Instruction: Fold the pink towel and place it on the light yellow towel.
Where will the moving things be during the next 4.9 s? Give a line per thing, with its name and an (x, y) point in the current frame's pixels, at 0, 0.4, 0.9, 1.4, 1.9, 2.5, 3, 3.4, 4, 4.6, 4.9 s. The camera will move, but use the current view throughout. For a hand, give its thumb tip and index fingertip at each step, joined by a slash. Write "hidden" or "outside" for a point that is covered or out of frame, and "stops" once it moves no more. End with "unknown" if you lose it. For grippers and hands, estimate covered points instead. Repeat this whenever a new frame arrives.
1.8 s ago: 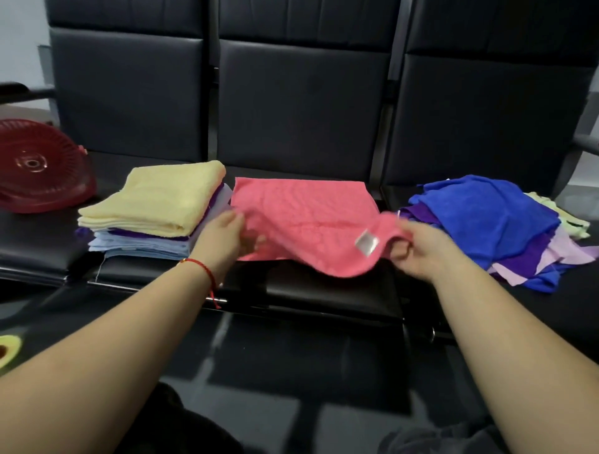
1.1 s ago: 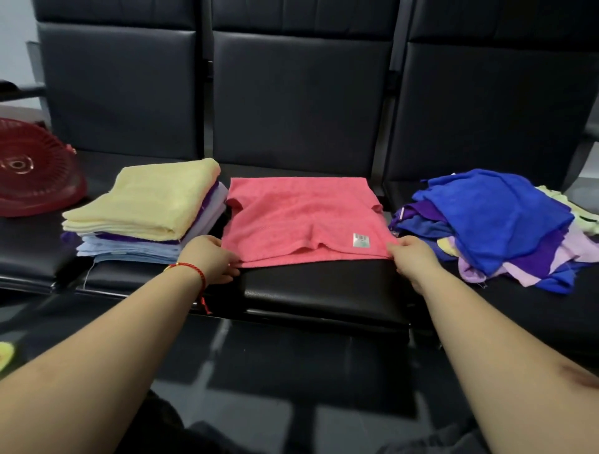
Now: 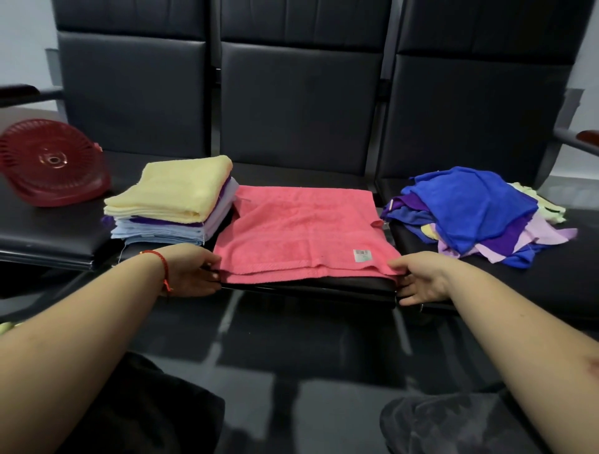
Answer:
pink towel: (304, 232) (307, 230) (309, 227) (311, 218) (339, 196) (332, 278) (319, 270) (308, 245) (309, 246) (305, 267) (304, 267)
left hand: (220, 262)/(219, 272) (225, 261)/(221, 267) (223, 257)/(218, 260) (214, 215)/(218, 218) (143, 48)/(153, 43) (221, 187)/(223, 176) (246, 146)/(250, 147) (255, 148)/(228, 136) (206, 168)/(212, 162) (199, 291)/(201, 296) (213, 289)/(202, 294)
right hand: (387, 269)/(387, 274) (392, 254)/(398, 256) (401, 246)/(404, 249) (429, 209)/(429, 212) outside/(584, 36) (444, 193)/(443, 180) (417, 182)/(413, 174) (390, 171)/(389, 166) (416, 200)/(409, 193) (400, 298)/(397, 296) (387, 292)/(396, 299)

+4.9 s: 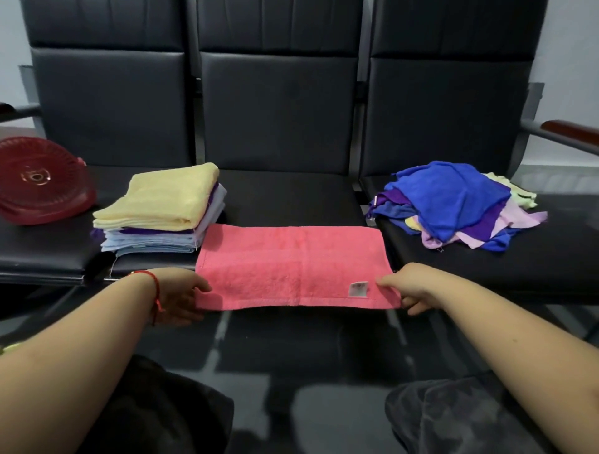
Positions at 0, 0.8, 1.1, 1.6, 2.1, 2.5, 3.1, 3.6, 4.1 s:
pink towel: (297, 266) (296, 267) (268, 258) (214, 256) (208, 260) (215, 266) (220, 260) (210, 160) (143, 181)
left hand: (209, 294)/(198, 300) (215, 284)/(203, 283) (217, 282)/(206, 274) (196, 266)/(202, 265) (208, 263)/(197, 259) (200, 256)/(191, 254) (220, 259)/(226, 261) (206, 163)/(216, 143) (122, 205)/(137, 187)
right hand: (377, 284)/(386, 290) (380, 264)/(381, 260) (358, 211)/(358, 208) (197, 259)/(192, 265) (260, 262)/(257, 286) (261, 269)/(259, 281) (278, 244)/(287, 249) (287, 167)/(279, 147) (186, 192)/(190, 174)

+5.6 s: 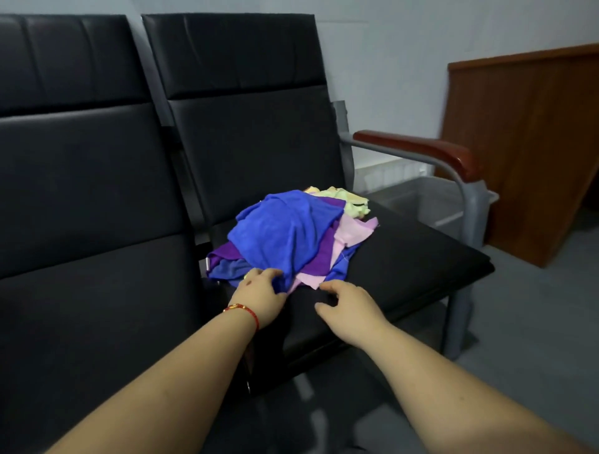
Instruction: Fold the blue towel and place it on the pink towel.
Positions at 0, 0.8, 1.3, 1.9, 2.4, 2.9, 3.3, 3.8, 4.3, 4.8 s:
blue towel: (283, 232) (281, 238) (275, 246) (221, 282) (195, 354) outside (201, 366) (192, 404) (188, 359) (179, 336)
left hand: (284, 289)/(281, 267) (229, 284)/(207, 310) (161, 307)/(179, 300) outside/(5, 389) outside outside outside outside outside outside
right hand: (316, 303)/(319, 281) (272, 279)/(269, 271) (271, 288)/(259, 267) (221, 320)/(211, 319) outside/(94, 441) (230, 382)/(227, 389) (232, 342)/(242, 349) (235, 326)/(230, 334) (202, 298)/(201, 308) (184, 284)/(189, 281)

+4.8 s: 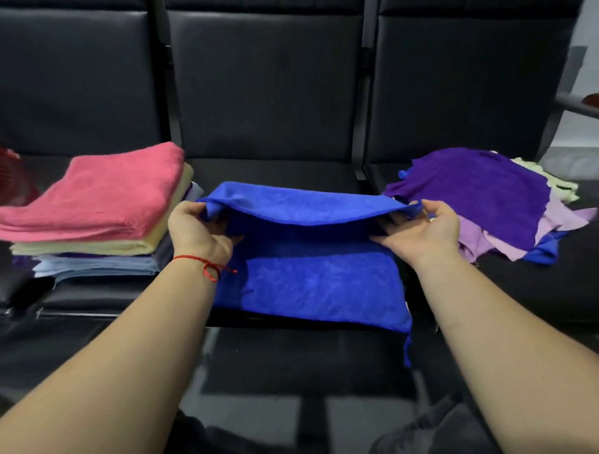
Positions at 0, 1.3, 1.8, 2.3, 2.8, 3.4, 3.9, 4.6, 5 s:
blue towel: (311, 253) (305, 276) (301, 273) (304, 275) (296, 276) (302, 281) (303, 288) (312, 281) (331, 278)
left hand: (212, 207)/(212, 206) (194, 244)/(199, 206) (181, 258)/(200, 226) (202, 264)/(195, 241) (180, 290)/(169, 293) (172, 304)/(170, 304) (207, 300)/(207, 302) (197, 273)/(215, 251) (213, 274)/(228, 247)
right hand: (412, 204)/(409, 204) (414, 264)/(403, 237) (413, 288)/(402, 263) (408, 316)/(405, 287) (398, 323)/(400, 319) (426, 287)/(443, 288) (410, 279)/(408, 279) (423, 265)/(411, 243) (441, 255)/(429, 243)

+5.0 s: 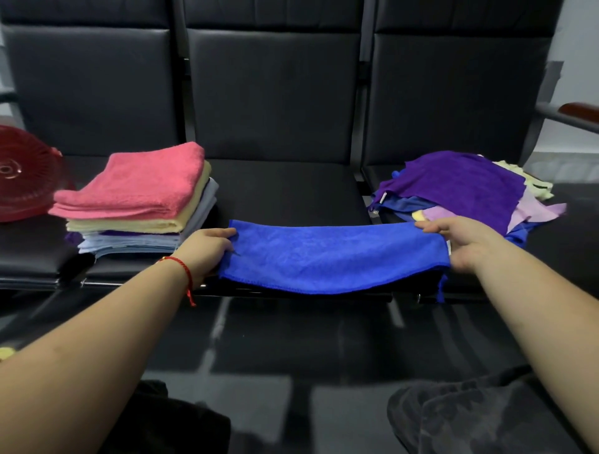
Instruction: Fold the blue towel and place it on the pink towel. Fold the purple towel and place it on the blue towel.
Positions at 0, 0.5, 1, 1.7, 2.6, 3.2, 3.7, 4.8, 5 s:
blue towel: (329, 256) (312, 261) (288, 260) (282, 263) (290, 257) (263, 222) (137, 156) (143, 175) (143, 175)
left hand: (230, 252)/(242, 231) (239, 252)/(246, 232) (235, 255)/(248, 233) (233, 253)/(238, 214) (243, 256)/(254, 228) (209, 223)/(218, 181) (79, 150)/(96, 117) (97, 160)/(99, 133) (209, 163)/(211, 135)
right hand: (423, 237)/(413, 227) (358, 202)/(351, 203) (235, 240)/(240, 216) (304, 239)/(307, 234) (332, 253)/(322, 232) (300, 234)/(301, 190) (178, 163)/(192, 126) (227, 179)/(220, 146) (292, 210)/(290, 181)

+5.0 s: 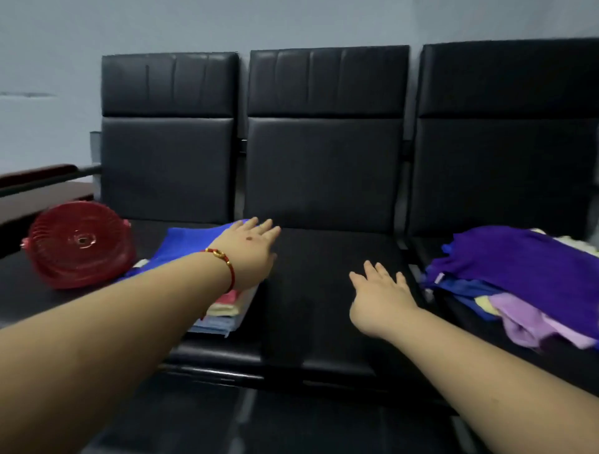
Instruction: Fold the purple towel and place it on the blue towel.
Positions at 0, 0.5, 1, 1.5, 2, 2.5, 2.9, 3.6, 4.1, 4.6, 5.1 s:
purple towel: (529, 273) (529, 273) (529, 273) (544, 276) (538, 285) (409, 363) (395, 363) (384, 453) (365, 375) (351, 380) (351, 357)
left hand: (276, 247)/(279, 218) (526, 336)/(515, 308) (575, 333)/(568, 325) (560, 331)/(567, 323) (458, 283)/(465, 269) (358, 309)/(366, 310) (334, 360)/(349, 353) (269, 380)/(252, 381) (265, 312)/(267, 319) (278, 303)/(290, 294) (288, 292)/(293, 285)
right hand: (357, 297)/(352, 264) (582, 357)/(585, 338) (583, 356)/(586, 330) (590, 333)/(579, 328) (549, 294)/(539, 314) (449, 328)/(452, 323) (430, 323)/(428, 331) (470, 367)/(452, 348) (471, 348)/(482, 345) (479, 327)/(488, 333) (441, 301)/(429, 303)

